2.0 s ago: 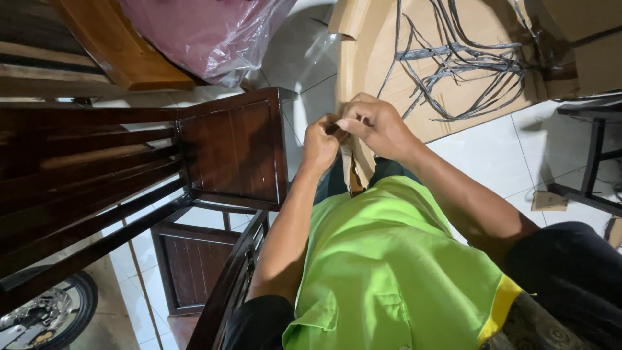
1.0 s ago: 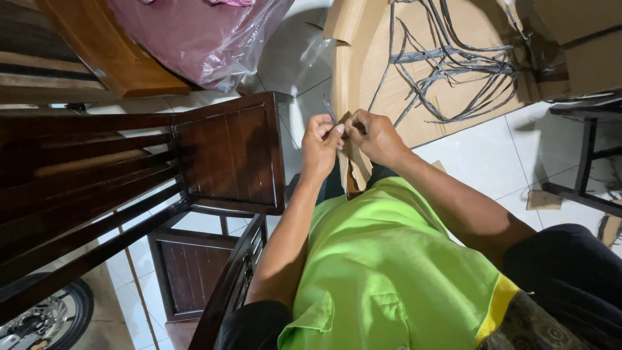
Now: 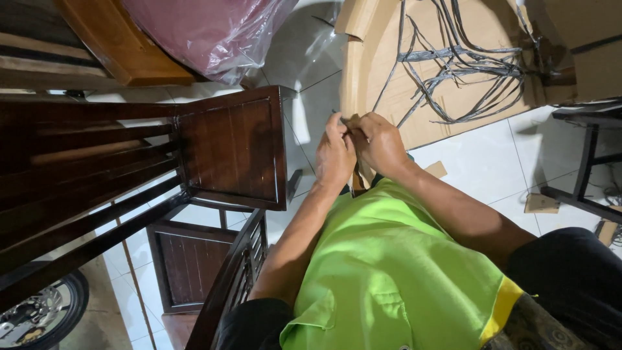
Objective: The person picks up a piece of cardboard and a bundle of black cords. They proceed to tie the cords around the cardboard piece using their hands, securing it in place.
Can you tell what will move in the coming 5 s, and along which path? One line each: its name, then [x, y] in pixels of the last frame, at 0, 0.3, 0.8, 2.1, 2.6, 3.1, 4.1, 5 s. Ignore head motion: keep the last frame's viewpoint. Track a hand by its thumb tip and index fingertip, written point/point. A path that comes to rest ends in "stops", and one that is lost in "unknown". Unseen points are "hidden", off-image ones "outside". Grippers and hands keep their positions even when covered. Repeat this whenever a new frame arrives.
black tying cord: [347, 128] [349, 125] [348, 126] [362, 127] stops
black tying cord: hidden hidden hidden [426, 93] [428, 81] [420, 67] [417, 93] [381, 58]
curved plain cardboard wrap: [358, 95] [360, 93] [359, 95] [364, 57] [371, 39] [370, 40] [404, 38] outside
left hand: [346, 139]/[339, 116] [346, 141]/[342, 120] [351, 138]/[348, 133] [359, 80]/[336, 71] [358, 80]/[339, 72] [366, 71]/[342, 54] [409, 63]/[414, 66] [314, 24]/[313, 28]
right hand: [351, 130]/[353, 128] [355, 132]/[356, 132] [353, 129]/[352, 131] [408, 110]/[405, 108] [403, 95]/[406, 88] [412, 87]/[407, 75] [406, 132]/[436, 98] [382, 64]/[376, 66]

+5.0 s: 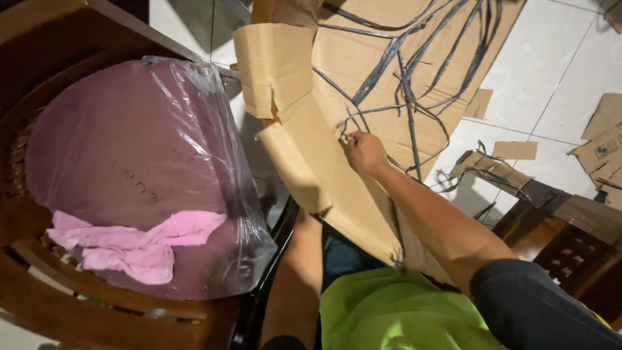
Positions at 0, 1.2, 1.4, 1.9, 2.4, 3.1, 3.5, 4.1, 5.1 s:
black tying cord: [344, 137] [329, 146] [322, 167] [284, 213] [288, 194] [282, 204] [289, 208] [285, 202] [303, 199]
left hand: [274, 167]/[275, 165] [276, 172]/[279, 169] [274, 184]/[280, 179] [301, 198]/[307, 201] [293, 192]/[300, 199] [268, 178]/[276, 177] [295, 210]/[294, 202] [290, 181]/[296, 176] [286, 192]/[294, 192]
right hand: [350, 138]/[346, 139] [348, 163]/[348, 160] [344, 189]/[347, 187] [295, 215]/[301, 214] [308, 186]/[308, 182] [296, 199]/[303, 200] [302, 198]/[306, 195] [292, 208]/[297, 206] [339, 180]/[342, 197]

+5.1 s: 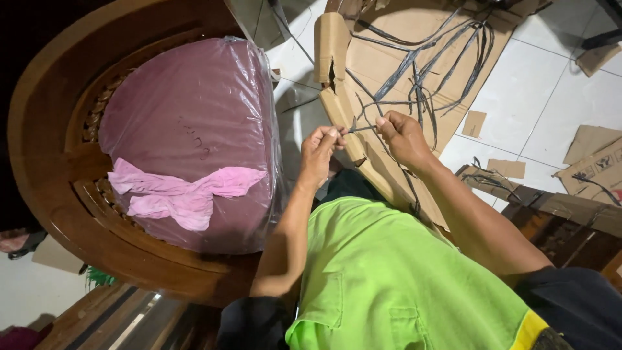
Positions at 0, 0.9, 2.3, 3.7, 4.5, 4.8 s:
black tying cord: [352, 129] [344, 126] [331, 129] stops
left hand: [334, 131]/[340, 133] [342, 133]/[346, 129] [334, 134]/[340, 127] [336, 135]/[324, 115] [335, 141]/[322, 116] [333, 141]/[314, 116]
right hand: [380, 119]/[380, 134] [358, 115]/[346, 107] [336, 134]/[340, 131] [341, 131]/[342, 127] [338, 132]/[341, 131] [337, 131]/[339, 132]

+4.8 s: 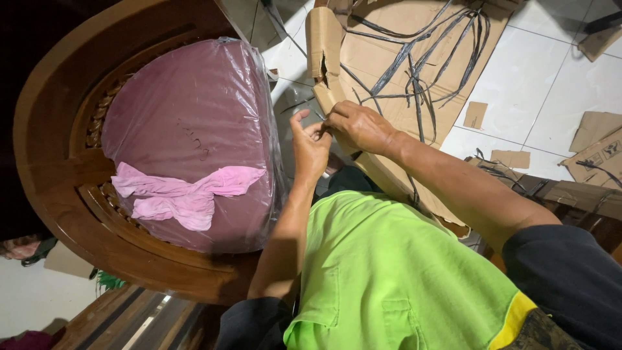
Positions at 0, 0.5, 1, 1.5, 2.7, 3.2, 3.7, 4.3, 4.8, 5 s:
black tying cord: [324, 126] [323, 124] [325, 123] [325, 123] [339, 123] stops
left hand: [328, 136]/[309, 112] [326, 132]/[310, 111] [323, 130]/[325, 125] [328, 131]/[328, 126] [364, 152]/[329, 149] [369, 158]/[339, 158] [385, 156]/[356, 163] [385, 155]/[359, 172] [526, 6]/[477, 21] outside
right hand: [332, 126]/[334, 126] [330, 124]/[335, 127] [331, 126]/[334, 126] [331, 122]/[331, 123] [441, 154]/[438, 153] [542, 180]/[534, 183] [549, 171]/[542, 177] outside/[615, 76] outside outside

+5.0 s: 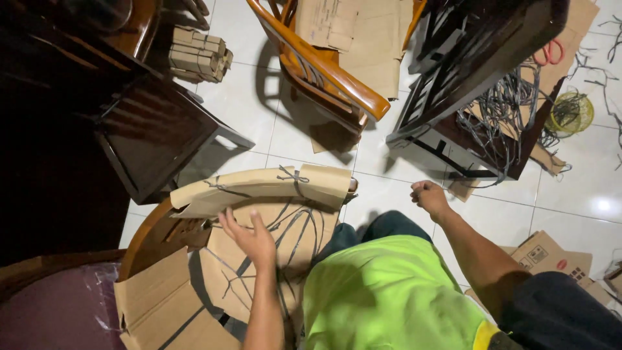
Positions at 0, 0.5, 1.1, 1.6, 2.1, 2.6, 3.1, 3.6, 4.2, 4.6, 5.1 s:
printed cardboard piece: [328, 24] [328, 24] [328, 24] [317, 26] [352, 43] [342, 53] outside [248, 174] [262, 282] [246, 275] [218, 270]
left hand: [255, 208]/[229, 208] [255, 166]/[248, 160] [272, 177]/[257, 182] [271, 169]/[242, 179] [270, 156]/[257, 160] [270, 152]/[259, 155] [272, 141]/[250, 144] [240, 283]/[211, 273] [262, 342]/[230, 348] [243, 339]/[222, 342] [168, 340]/[177, 336]
right hand: [415, 187]/[412, 187] [382, 76]/[378, 74] [339, 22]/[344, 30] [332, 20]/[316, 10] [345, 44]/[340, 39] [358, 39]/[370, 33] outside [305, 168]/[289, 140] [295, 273]/[272, 253] [267, 274]/[268, 261] [197, 282]/[197, 262]

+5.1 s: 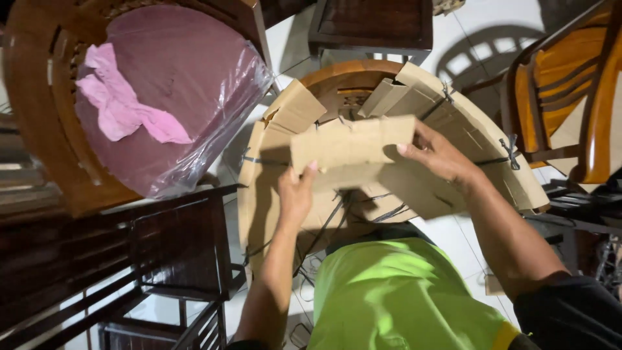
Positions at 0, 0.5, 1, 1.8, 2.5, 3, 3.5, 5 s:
printed cardboard piece: [353, 156] [341, 120] [347, 83] [360, 91] [359, 94] [360, 113] [348, 128] [306, 132]
left hand: [315, 166]/[314, 170] [293, 120]/[288, 120] [293, 85]/[280, 84] [310, 101]/[303, 75] [313, 99]/[302, 82] [314, 98]/[296, 63] [298, 186]/[306, 182] [295, 122]/[296, 122]
right hand: [401, 151]/[403, 136] [421, 115]/[423, 114] [426, 64]/[427, 63] [414, 106]/[423, 88] [406, 124]/[406, 125] [431, 126]/[427, 138] [392, 191]/[385, 184] [281, 247]/[283, 241]

